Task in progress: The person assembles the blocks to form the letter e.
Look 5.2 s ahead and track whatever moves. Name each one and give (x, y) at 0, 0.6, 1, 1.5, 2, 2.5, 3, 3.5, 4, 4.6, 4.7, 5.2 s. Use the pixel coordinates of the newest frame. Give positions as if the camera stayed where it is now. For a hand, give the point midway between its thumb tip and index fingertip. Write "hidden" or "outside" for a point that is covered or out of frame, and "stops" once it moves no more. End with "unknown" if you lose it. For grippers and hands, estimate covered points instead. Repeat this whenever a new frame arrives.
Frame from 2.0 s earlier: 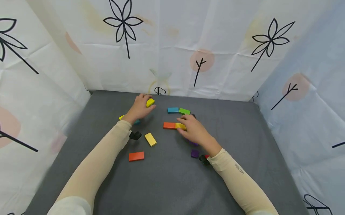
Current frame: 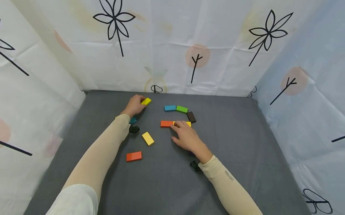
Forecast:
bright yellow block: (146, 102) (148, 104) (152, 105) (155, 106) (157, 107) (159, 109) stops
left hand: (144, 102) (146, 103) (149, 105) (152, 106) (154, 107) (156, 109) stops

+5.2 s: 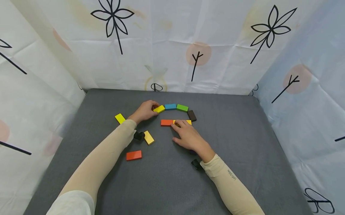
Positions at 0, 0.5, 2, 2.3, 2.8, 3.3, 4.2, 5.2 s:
bright yellow block: (120, 118) (120, 118) (120, 118) (120, 118) (120, 118) (120, 118) (120, 118) (129, 114)
left hand: (157, 110) (157, 110) (146, 103) (128, 100) (113, 104) (115, 114) (117, 119) (125, 115)

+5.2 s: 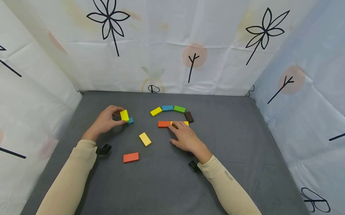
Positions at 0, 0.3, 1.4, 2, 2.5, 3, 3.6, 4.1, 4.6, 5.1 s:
bright yellow block: (125, 116) (128, 116) (142, 117) (147, 120) stops
left hand: (122, 116) (126, 116) (141, 117) (146, 120) (147, 121) (148, 120) (148, 121) (148, 121) (148, 121) (145, 116)

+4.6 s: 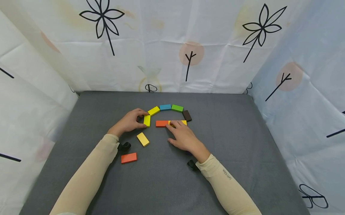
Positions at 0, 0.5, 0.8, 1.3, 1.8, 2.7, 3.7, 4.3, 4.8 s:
small teal block: hidden hidden (128, 121) (128, 121) (127, 120) (137, 118) (152, 121) stops
left hand: (146, 120) (143, 116) (134, 111) (125, 115) (126, 119) (136, 119) (152, 122) stops

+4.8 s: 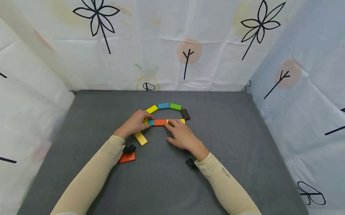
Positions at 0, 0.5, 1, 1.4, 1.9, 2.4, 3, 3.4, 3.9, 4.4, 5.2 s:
pale yellow block: (141, 139) (141, 139) (141, 139) (141, 139) (141, 139) (141, 138) (140, 137) (141, 132) (144, 132) stops
left hand: (151, 123) (151, 123) (147, 117) (134, 123) (137, 132) (139, 138) (139, 138) (140, 134) (143, 132) stops

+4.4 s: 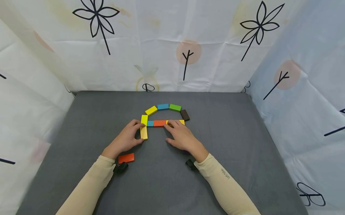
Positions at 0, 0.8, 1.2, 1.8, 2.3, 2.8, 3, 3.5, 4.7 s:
left hand: (143, 134) (143, 134) (143, 134) (141, 133) (135, 135) (125, 138) (122, 143) (119, 155) (124, 158)

